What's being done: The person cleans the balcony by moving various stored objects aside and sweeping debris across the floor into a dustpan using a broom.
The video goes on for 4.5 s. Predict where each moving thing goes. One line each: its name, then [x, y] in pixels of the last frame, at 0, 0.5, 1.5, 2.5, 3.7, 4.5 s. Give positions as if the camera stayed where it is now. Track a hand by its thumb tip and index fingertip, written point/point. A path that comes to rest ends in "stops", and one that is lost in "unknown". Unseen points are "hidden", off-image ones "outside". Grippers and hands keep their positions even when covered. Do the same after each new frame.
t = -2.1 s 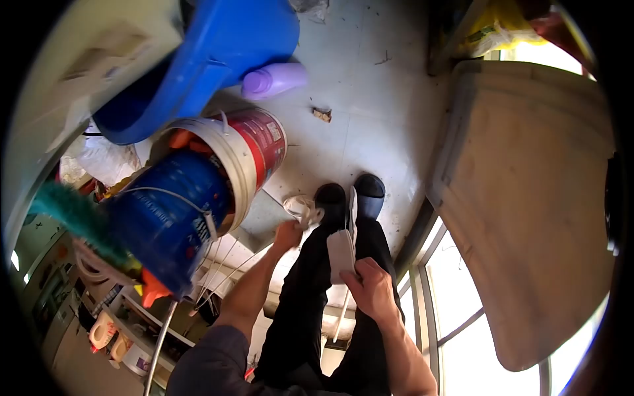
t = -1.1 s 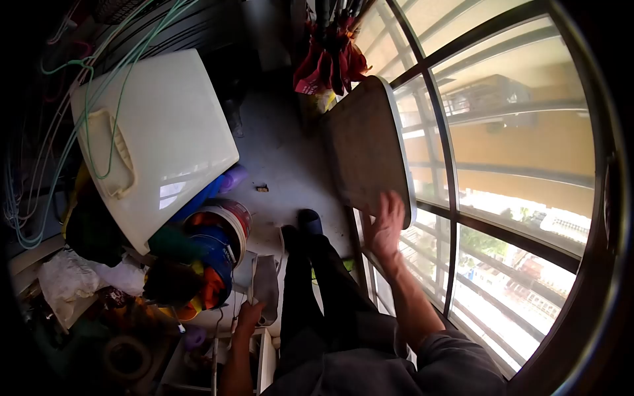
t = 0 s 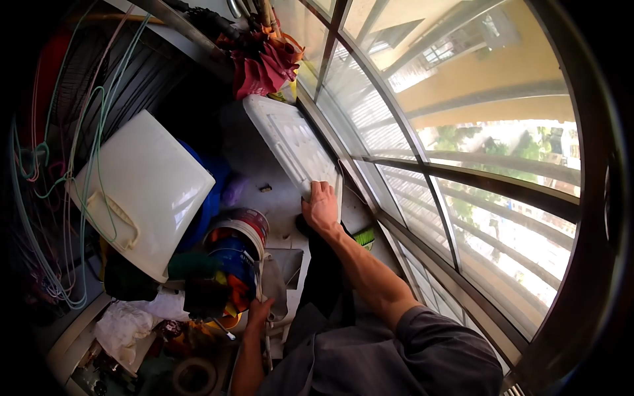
large grey plastic storage box lid: [295, 150] [331, 129] [336, 134] stops
grey cloth with white straps: [273, 285] [273, 291] [284, 253] [283, 271] [237, 333] [252, 313]
left hand: [272, 299]/[270, 298] [274, 301]/[271, 299] [288, 265]/[281, 266] [284, 277]/[284, 276] [238, 340]/[234, 328] [248, 316]/[239, 304]
right hand: [306, 200]/[314, 188] [351, 172]/[355, 162] [352, 201]/[349, 197] [331, 227]/[333, 222] unknown

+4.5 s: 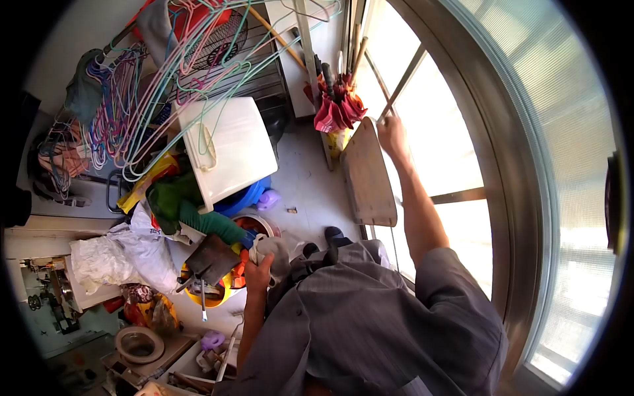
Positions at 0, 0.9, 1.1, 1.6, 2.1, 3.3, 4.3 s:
large grey plastic storage box lid: [369, 176] [349, 198] [348, 203] [373, 192] [375, 231] [292, 182] [289, 207]
grey cloth with white straps: [271, 255] [288, 269] [290, 271] [300, 282] [311, 273] [283, 298] [236, 314]
left hand: [269, 254]/[263, 247] [288, 270]/[283, 268] [287, 276]/[282, 273] [303, 273]/[296, 266] [314, 265]/[311, 263] [275, 289]/[278, 282] [226, 298]/[224, 286]
right hand: [378, 123]/[384, 121] [381, 200]/[381, 200] [383, 213]/[384, 213] [430, 296]/[436, 292] [468, 360]/[478, 354] [414, 115]/[415, 117] [456, 191]/[454, 189]

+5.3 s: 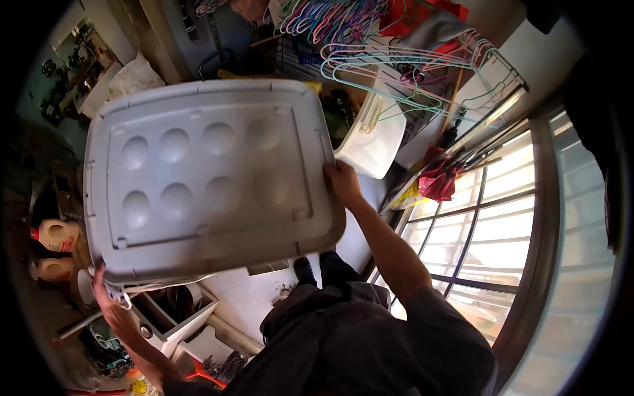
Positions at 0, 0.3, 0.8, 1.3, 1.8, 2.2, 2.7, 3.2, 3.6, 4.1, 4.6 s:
large grey plastic storage box lid: [203, 176] [209, 114] [239, 72] [241, 75] [255, 68] [252, 81] [250, 79] [221, 112] [191, 154] [149, 209] [162, 204]
grey cloth with white straps: [117, 294] [99, 218] [116, 115] [130, 102] [137, 112] [137, 118] [134, 118] [120, 176] [119, 247] hidden hidden
left hand: [101, 266]/[106, 259] [86, 186]/[89, 183] [119, 88]/[118, 91] [129, 82]/[131, 80] [138, 86]/[137, 85] [133, 99]/[136, 92] [134, 97]/[131, 94] [115, 156]/[115, 156] [108, 227]/[110, 228] [96, 252]/[113, 230] [149, 268]/[152, 254]
right hand: [326, 167]/[326, 166] [321, 138]/[321, 137] [345, 131]/[342, 126] [327, 116]/[328, 117] [339, 105]/[335, 108] [336, 119]/[334, 118] [338, 110]/[335, 110] [331, 134]/[328, 134] [306, 139]/[302, 138] [225, 175]/[216, 165] [246, 190]/[229, 187]

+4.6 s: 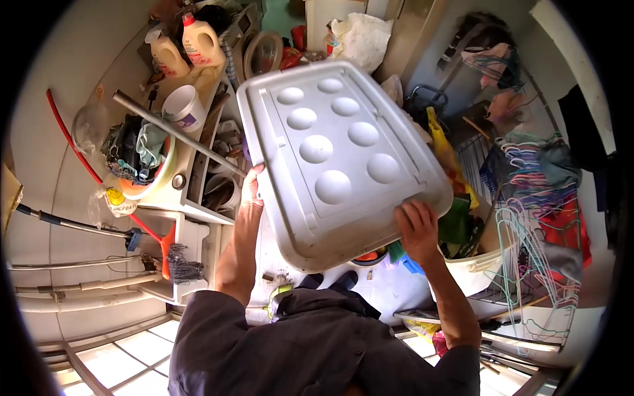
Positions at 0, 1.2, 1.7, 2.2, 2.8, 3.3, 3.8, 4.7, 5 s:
large grey plastic storage box lid: [339, 153] [304, 138] [320, 152] [340, 154] [333, 144] [338, 143] [391, 117] [400, 135] [363, 151]
grey cloth with white straps: hidden hidden hidden hidden hidden hidden [259, 223] [219, 269] [221, 254]
left hand: [261, 166]/[272, 160] [237, 175]/[251, 164] [256, 175]/[270, 169] [274, 178]/[284, 170] [266, 184]/[279, 173] [267, 166]/[284, 166] [245, 211]/[252, 212] [196, 266]/[204, 261] [188, 258]/[198, 249]
right hand: [402, 226]/[399, 212] [370, 217]/[365, 205] [382, 225]/[376, 214] [387, 240]/[383, 225] [378, 245]/[375, 225] [383, 232]/[383, 213] [430, 152]/[431, 146] [413, 135]/[416, 132] [407, 137]/[416, 127]

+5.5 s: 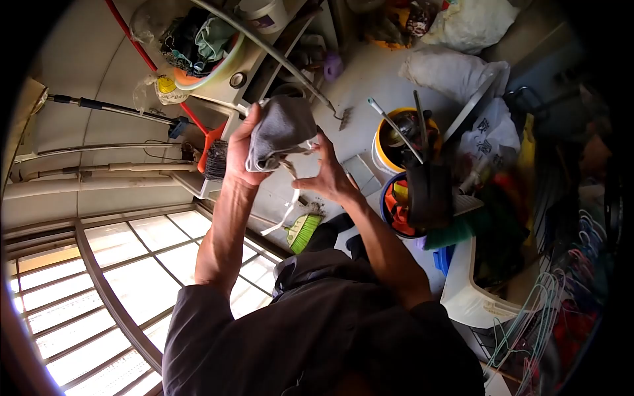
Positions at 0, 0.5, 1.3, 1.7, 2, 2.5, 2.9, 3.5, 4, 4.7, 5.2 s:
grey cloth with white straps: [280, 131] [293, 164] [348, 208] [411, 10] [452, 46] hidden hidden hidden hidden hidden hidden
left hand: [250, 107]/[273, 105] [288, 162]/[291, 148] [335, 204]/[343, 199] [382, 11]/outside [378, 75]/[367, 68] [303, 193]/[303, 192] [298, 211]/[295, 214] [257, 233]/[257, 233] [287, 145]/[285, 146] [298, 141]/[299, 139] [278, 154]/[277, 151]
right hand: [299, 184]/[319, 130] [333, 126]/[318, 129] [367, 224]/[371, 209] [373, 262]/[378, 256] [370, 274]/[374, 269] [359, 311]/[358, 310] [380, 288]/[379, 287] [380, 270]/[379, 272] [366, 285]/[365, 285] [218, 217]/[219, 217] [219, 227]/[219, 224]

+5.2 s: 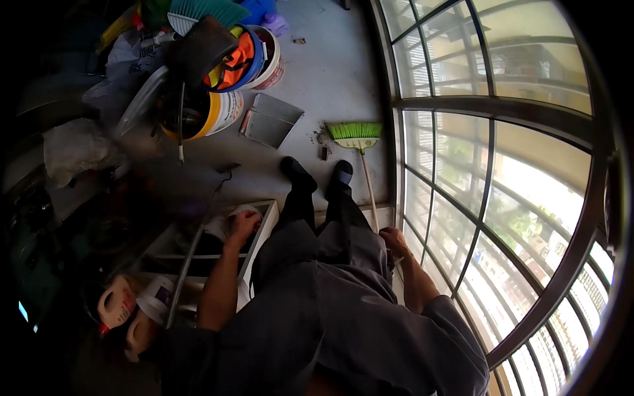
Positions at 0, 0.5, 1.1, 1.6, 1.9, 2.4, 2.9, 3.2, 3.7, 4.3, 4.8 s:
green broom with long handle: [355, 137] [355, 137] [354, 142] [357, 120] [355, 115] [331, 59] outside outside [331, 31] outside [327, 36]
left hand: [258, 214]/[259, 216] [313, 186]/[312, 188] [326, 162]/[326, 164] [328, 173]/[328, 176] [315, 171]/[315, 174] [261, 171]/[262, 175] [292, 152]/[295, 156] [311, 137]/[313, 142] [290, 149]/[291, 153] [285, 145]/[286, 149] [282, 140]/[284, 144]
right hand: [380, 232]/[379, 234] [377, 208]/[377, 210] [361, 174]/[367, 174] [372, 177]/[377, 172] [381, 223]/[385, 225] [383, 168]/[388, 167] [352, 20]/[356, 24] [338, 25]/[341, 26] [391, 105]/[392, 111] [336, 30]/[337, 35] [395, 101]/[396, 107]

